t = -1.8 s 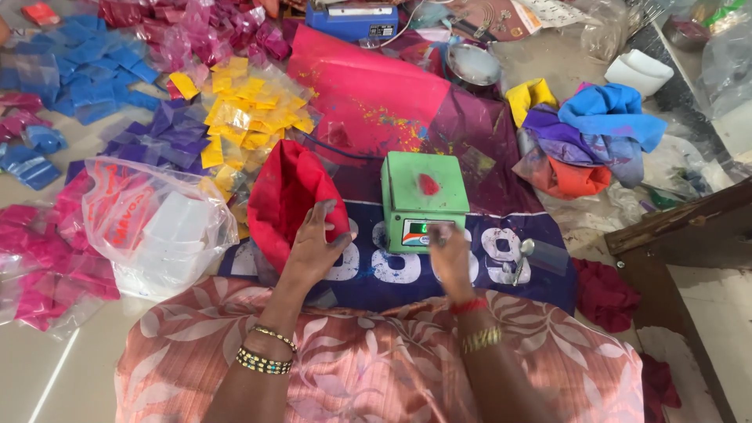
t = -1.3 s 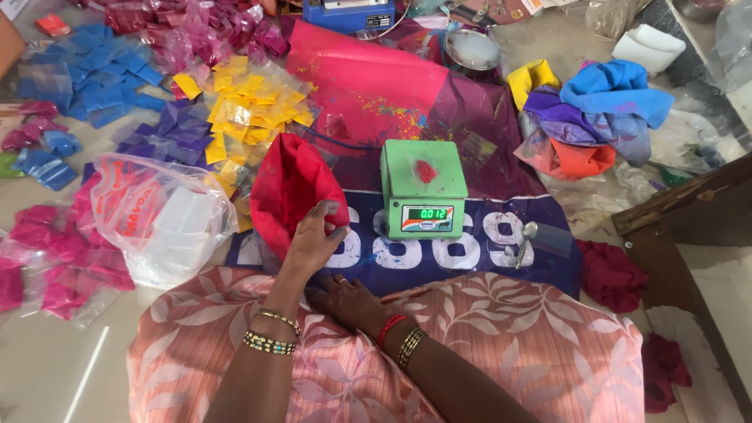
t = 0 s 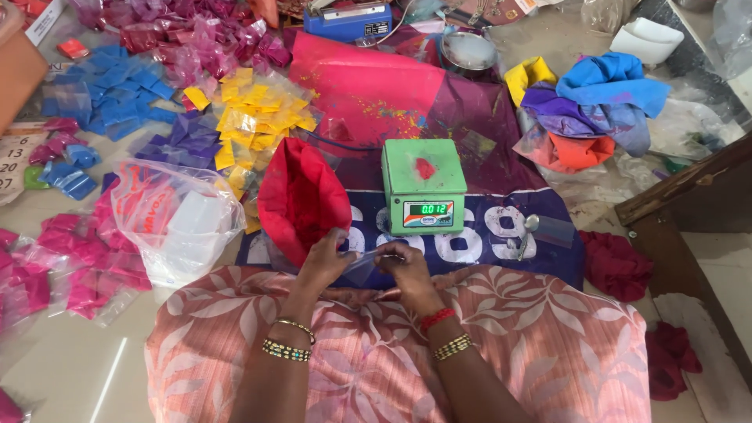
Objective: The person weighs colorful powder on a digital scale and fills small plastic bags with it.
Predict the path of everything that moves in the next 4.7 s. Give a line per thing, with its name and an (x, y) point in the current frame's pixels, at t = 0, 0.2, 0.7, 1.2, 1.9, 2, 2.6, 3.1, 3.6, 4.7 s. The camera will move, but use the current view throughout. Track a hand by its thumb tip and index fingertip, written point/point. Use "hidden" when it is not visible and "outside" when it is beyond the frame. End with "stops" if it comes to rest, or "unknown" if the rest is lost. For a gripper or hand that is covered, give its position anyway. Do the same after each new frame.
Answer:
small clear plastic pouch: (365, 260) (366, 253) (369, 251) (375, 250) (385, 245) (383, 249) (387, 246) (387, 251) (403, 264) (348, 214)
left hand: (357, 254)/(344, 233) (367, 249)/(360, 241) (360, 243)/(361, 244) (381, 254)/(377, 235) (387, 251)/(382, 240) (383, 250)/(380, 238) (379, 249)/(380, 236) (376, 251)/(380, 242) (403, 269)/(409, 256) (377, 221)/(351, 210)
right hand: (379, 261)/(376, 254) (385, 255)/(384, 236) (379, 260)/(378, 243) (387, 266)/(383, 257) (385, 262)/(391, 257) (388, 267)/(385, 258) (402, 259)/(398, 256) (392, 279)/(383, 264) (399, 278)/(402, 267) (435, 176)/(429, 155)

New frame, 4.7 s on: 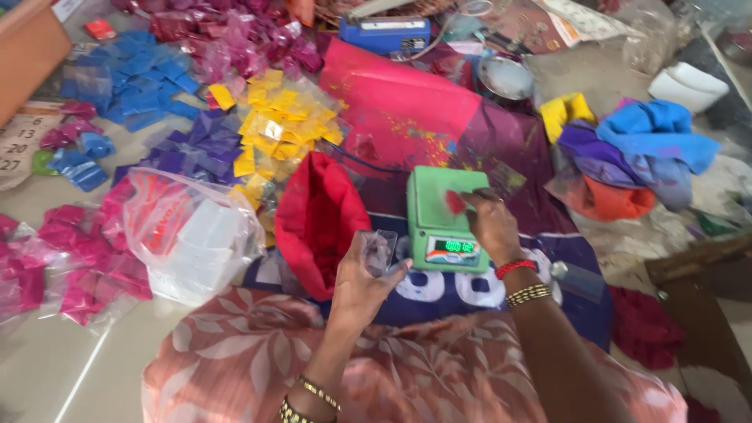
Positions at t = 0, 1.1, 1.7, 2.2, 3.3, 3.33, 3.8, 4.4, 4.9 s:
small clear pouch filled with red powder: (455, 202) (393, 134) stops
small clear plastic pouch: (377, 253) (297, 226) (322, 245) (310, 241) (337, 227) (338, 227) (348, 230) (348, 229) (344, 224)
metal spoon coated in red powder: hidden hidden (354, 247) (354, 215) (388, 199) (388, 198) (390, 204) (394, 206) (383, 227)
left hand: (409, 264)/(380, 248) (335, 225)/(306, 213) (343, 247)/(334, 252) (334, 239)/(321, 237) (355, 245)/(322, 215) (356, 245)/(323, 214) (364, 248)/(328, 213) (360, 246)/(331, 212) (367, 240)/(335, 216)
right hand: (467, 213)/(463, 190) (369, 253)/(367, 245) (358, 245)/(355, 244) (361, 211)/(353, 204) (412, 195)/(405, 193) (413, 194)/(406, 192) (416, 196)/(406, 195) (419, 195)/(412, 198) (387, 224)/(385, 217)

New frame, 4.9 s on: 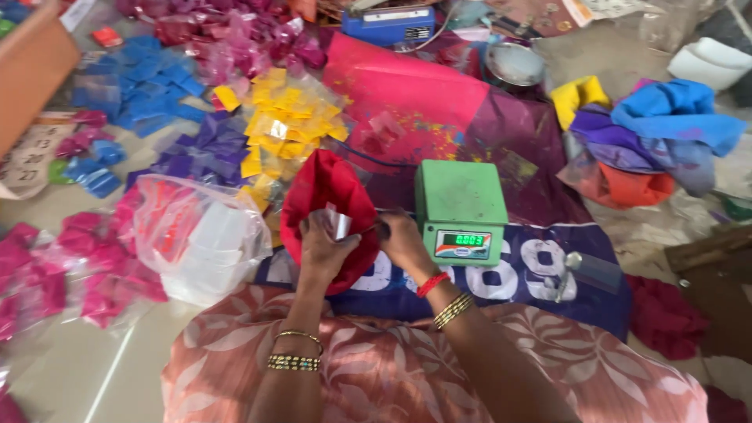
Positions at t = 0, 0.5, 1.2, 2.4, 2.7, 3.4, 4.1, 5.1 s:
small clear plastic pouch: (336, 224) (346, 221) (361, 224) (383, 235) (388, 236) (367, 232) (365, 234) (378, 244)
left hand: (359, 239)/(327, 217) (366, 236)/(338, 202) (356, 217)/(348, 206) (380, 249)/(381, 216) (388, 254)/(382, 220) (382, 242)/(362, 219) (383, 246)/(361, 221) (393, 260)/(373, 232)
right hand: (378, 223)/(375, 215) (354, 230)/(355, 224) (365, 227)/(373, 213) (383, 238)/(381, 236) (385, 243)/(383, 245) (423, 272)/(433, 240) (439, 279)/(443, 244) (449, 284)/(455, 243)

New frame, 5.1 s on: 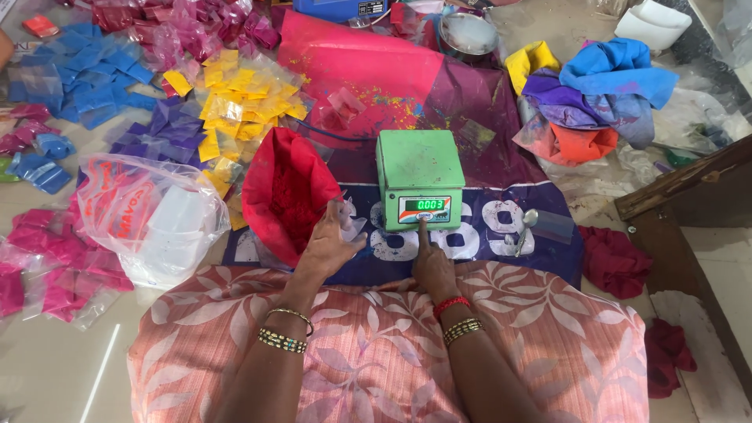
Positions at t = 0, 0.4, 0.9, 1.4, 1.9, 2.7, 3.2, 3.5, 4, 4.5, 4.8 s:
right hand: (424, 257)/(427, 217) (426, 254)/(430, 214) (428, 249)/(429, 212) (427, 246)/(431, 214) (436, 250)/(441, 214) (433, 245)/(444, 213) (436, 249)/(445, 212) (432, 249)/(438, 210) (430, 248)/(436, 210) (421, 252)/(419, 212) (415, 253)/(409, 214)

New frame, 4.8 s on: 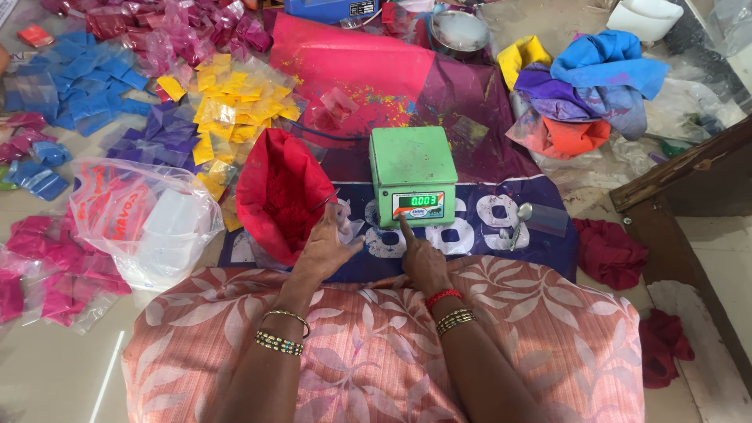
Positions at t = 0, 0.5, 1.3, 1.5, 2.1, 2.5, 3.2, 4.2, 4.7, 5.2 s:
small clear plastic pouch: (345, 222) (347, 222) (347, 223) (349, 225) (358, 239) (373, 243) (384, 240) (381, 251) stops
left hand: (363, 240)/(343, 212) (363, 240)/(343, 214) (364, 241)/(343, 214) (363, 241)/(341, 212) (366, 244)/(351, 222) (374, 247)/(367, 218) (380, 248)/(371, 233) (374, 247)/(376, 241) stops
right hand: (413, 252)/(405, 212) (414, 250)/(407, 212) (408, 251)/(401, 213) (403, 246)/(399, 215) (368, 243)/(364, 232) (386, 254)/(385, 252) (396, 249)/(403, 247) (391, 258)/(385, 245) (389, 260)/(382, 252) (387, 258)/(384, 245)

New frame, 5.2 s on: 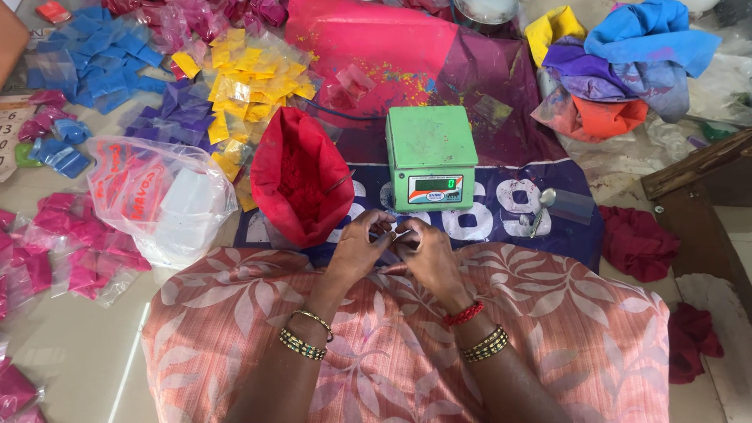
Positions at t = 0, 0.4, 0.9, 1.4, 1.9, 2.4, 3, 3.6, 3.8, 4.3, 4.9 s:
small clear plastic pouch: (392, 233) (394, 233) (400, 229) (408, 235) (380, 205) (311, 168) (294, 165) (284, 165) (288, 167) (305, 175) (317, 174)
metal spoon coated in red powder: (340, 182) (340, 182) (340, 182) (340, 182) (340, 182) (349, 187) (340, 194) (345, 181) (353, 163) (339, 155) (327, 162)
left hand: (392, 234)/(390, 220) (394, 237)/(390, 219) (392, 241)/(403, 224) (387, 247)/(411, 207) (388, 218)/(377, 191) (327, 184)/(302, 158) (312, 181)/(286, 158) (303, 181)/(276, 158) (303, 185)/(277, 161) (315, 191)/(292, 164) (327, 187)/(307, 165)
right hand: (399, 244)/(397, 230) (396, 247)/(400, 234) (402, 251)/(399, 236) (407, 249)/(403, 247) (380, 207)/(378, 207) (348, 188)/(352, 171) (354, 191)/(348, 186) (365, 179)/(361, 175) (381, 162)/(378, 158) (373, 145)/(368, 145) (337, 162)/(326, 152)

